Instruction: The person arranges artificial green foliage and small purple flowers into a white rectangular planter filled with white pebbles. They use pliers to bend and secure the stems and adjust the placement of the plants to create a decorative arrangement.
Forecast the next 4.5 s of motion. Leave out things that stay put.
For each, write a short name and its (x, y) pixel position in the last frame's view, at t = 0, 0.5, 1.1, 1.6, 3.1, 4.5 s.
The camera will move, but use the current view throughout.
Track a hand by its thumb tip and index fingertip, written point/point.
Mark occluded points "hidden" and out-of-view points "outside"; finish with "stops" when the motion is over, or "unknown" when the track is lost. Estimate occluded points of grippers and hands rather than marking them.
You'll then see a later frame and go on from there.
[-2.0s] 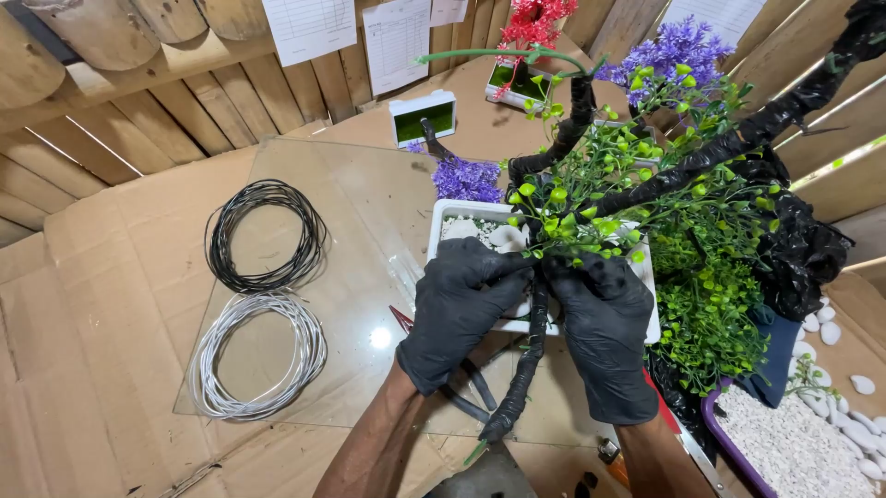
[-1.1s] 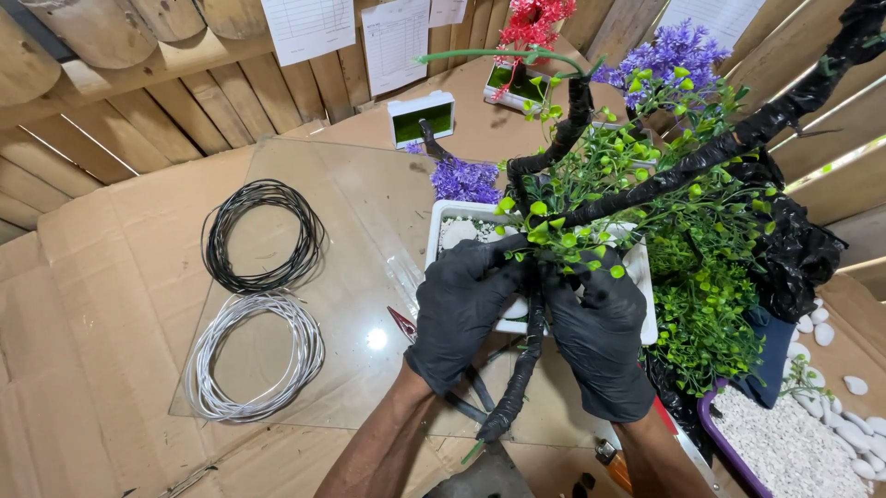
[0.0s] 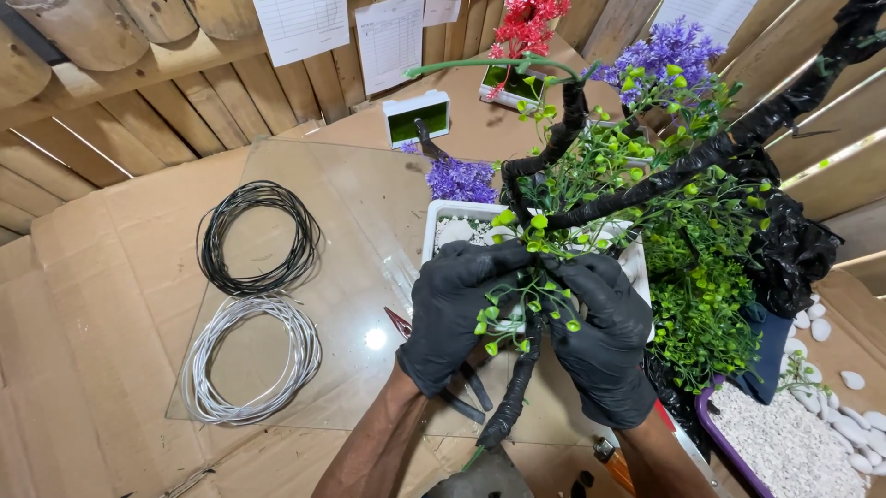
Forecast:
green sprig with round lime leaves: (523, 302) (530, 306) (530, 312) (533, 315) (517, 326) (542, 332)
left hand: (526, 283)/(521, 250) (518, 278)/(528, 262) (528, 277)/(535, 255) (519, 271)/(524, 270) (510, 268)/(511, 259) (481, 278)/(483, 263)
right hand: (546, 271)/(564, 257) (574, 308)/(587, 290) (602, 430)/(601, 417) (599, 428)/(599, 419) (708, 415)/(712, 409) (795, 367)/(823, 332)

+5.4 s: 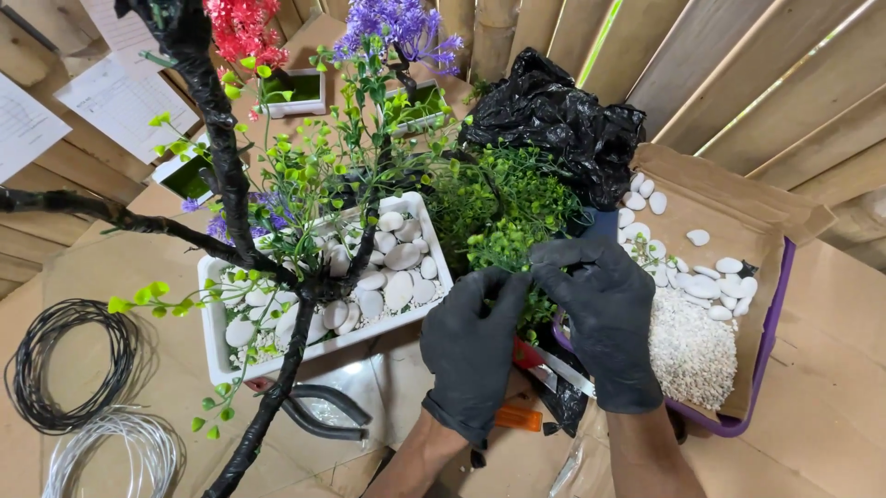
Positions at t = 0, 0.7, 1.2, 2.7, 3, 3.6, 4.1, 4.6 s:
short bushy green sprig: (512, 252) (474, 275) (485, 288) (501, 303) (530, 275) (483, 314) (438, 350) (436, 348)
left hand: (523, 284)/(509, 281) (443, 298)/(444, 287) (456, 293)/(461, 266) (487, 345)/(485, 330) (450, 381)/(457, 368) (433, 376)/(423, 340) (406, 370)/(404, 345) (398, 355)/(399, 348)
right hand: (540, 262)/(547, 255) (568, 240)/(577, 236) (508, 304)/(494, 248) (532, 292)/(520, 282) (551, 276)/(549, 262) (503, 320)/(497, 304) (464, 341)/(469, 301) (433, 376)/(428, 329)

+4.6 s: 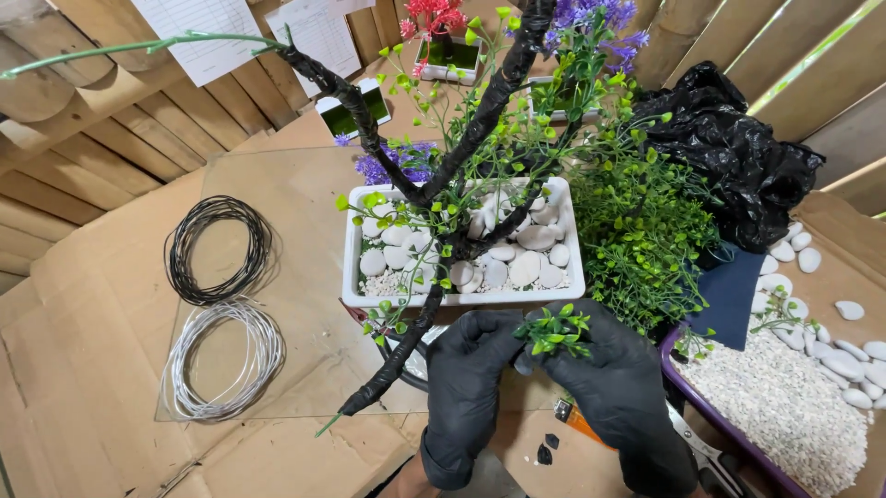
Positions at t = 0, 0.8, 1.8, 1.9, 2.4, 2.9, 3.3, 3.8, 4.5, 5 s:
short bushy green sprig: (556, 332) (540, 325) (506, 244) (502, 242) (485, 231) (480, 233) (477, 241) (478, 248) (459, 256) (466, 255)
left hand: (522, 326)/(520, 321) (490, 319)/(493, 312) (441, 349)/(457, 328) (419, 364)/(432, 341) (360, 367)/(363, 350) (371, 369)/(370, 347) (373, 369)/(373, 347) (374, 368)/(374, 347) (379, 368)/(376, 348) (384, 371)/(379, 350)
right hand: (543, 358)/(550, 312) (511, 331)/(512, 311) (477, 263)/(475, 280) (474, 260)/(472, 272) (473, 251)/(469, 268) (468, 253)/(465, 260) (460, 257)/(470, 261) (472, 261)/(498, 285) (482, 263)/(469, 260) (479, 259)/(474, 270)

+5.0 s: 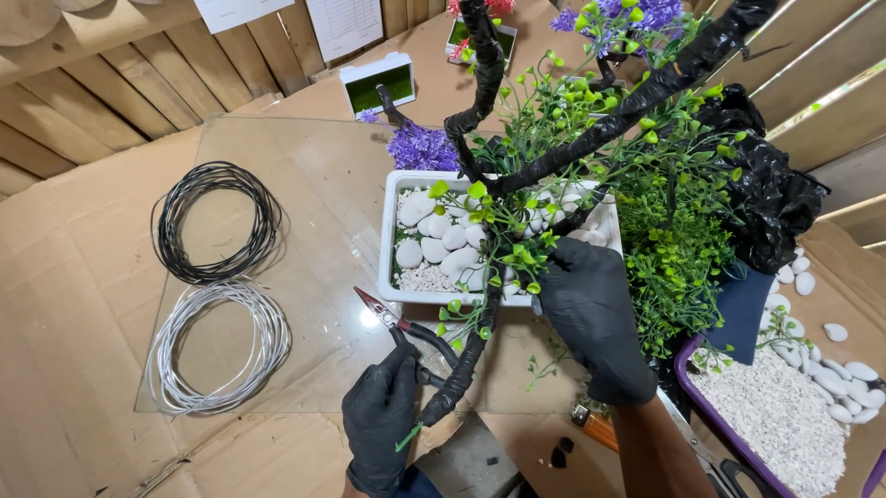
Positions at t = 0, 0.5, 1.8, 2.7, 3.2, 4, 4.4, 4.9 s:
short bushy green sprig: (526, 257) (530, 262) (539, 267) (546, 271) stops
left hand: (411, 371)/(408, 348) (413, 372)/(414, 356) (413, 368)/(411, 348) (414, 370)/(410, 351) (412, 368)/(409, 348) (407, 373)/(403, 351) (388, 371)/(399, 356) (397, 371)/(403, 354)
right hand: (534, 262)/(528, 273) (560, 278)/(538, 250) (566, 274)/(555, 249) (596, 382)/(613, 349) (550, 339)/(595, 295) (716, 404)/(729, 389) (676, 411)/(676, 399) (532, 385)/(562, 419)

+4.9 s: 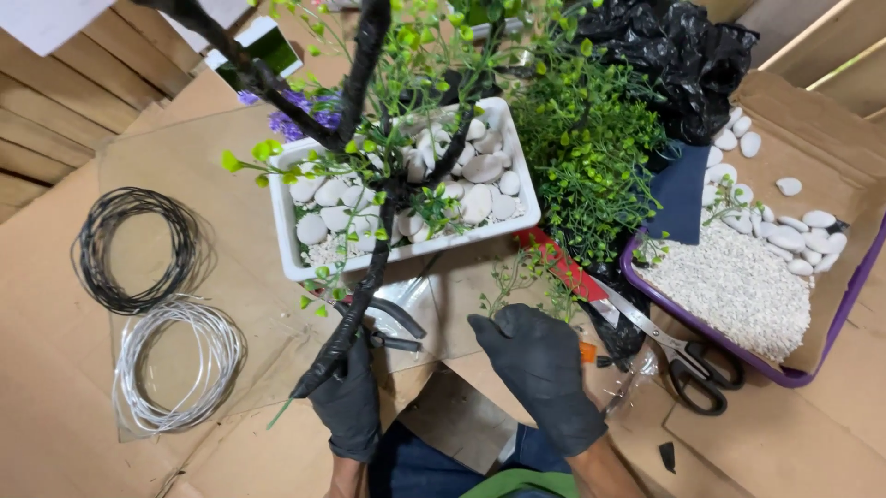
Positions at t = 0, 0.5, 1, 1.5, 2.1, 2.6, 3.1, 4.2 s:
long thin green sprig: (507, 284) (505, 281) (539, 290) (567, 329) (638, 222) (575, 123) (568, 167) (468, 166)
left hand: (353, 342)/(354, 325) (356, 342)/(350, 321) (360, 339)/(351, 322) (355, 342)/(351, 320) (360, 341)/(354, 329) (373, 332)/(364, 314) (370, 341)/(370, 318) (349, 333)/(344, 321)
right hand: (480, 321)/(515, 345) (497, 311)/(506, 325) (540, 322)/(548, 313) (546, 334)/(538, 325) (572, 274)/(551, 262) (508, 198)/(510, 177) (529, 222)/(511, 200) (422, 195)/(413, 172)

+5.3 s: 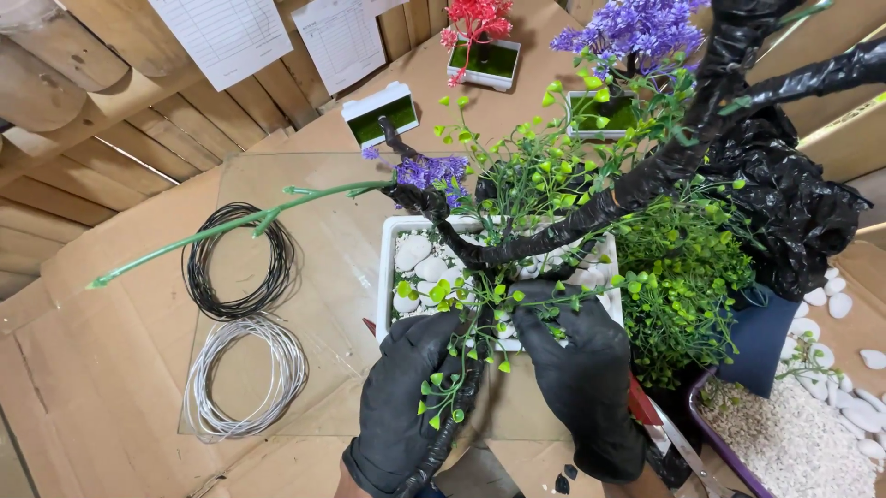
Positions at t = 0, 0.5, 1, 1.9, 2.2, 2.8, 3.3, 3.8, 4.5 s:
long thin green sprig: (561, 300) (561, 312) (555, 335) stops
left hand: (464, 367)/(461, 314) (482, 341)/(475, 305) (473, 347)/(467, 318) (389, 419)/(382, 406) (393, 414)/(391, 394) stops
right hand: (522, 311)/(531, 300) (512, 313)/(514, 302) (516, 317)/(514, 296) (587, 439)/(586, 432) (551, 444)/(556, 440) (540, 443)/(549, 430) (525, 448)/(526, 413) (525, 407)/(547, 373) (544, 438)/(547, 427)

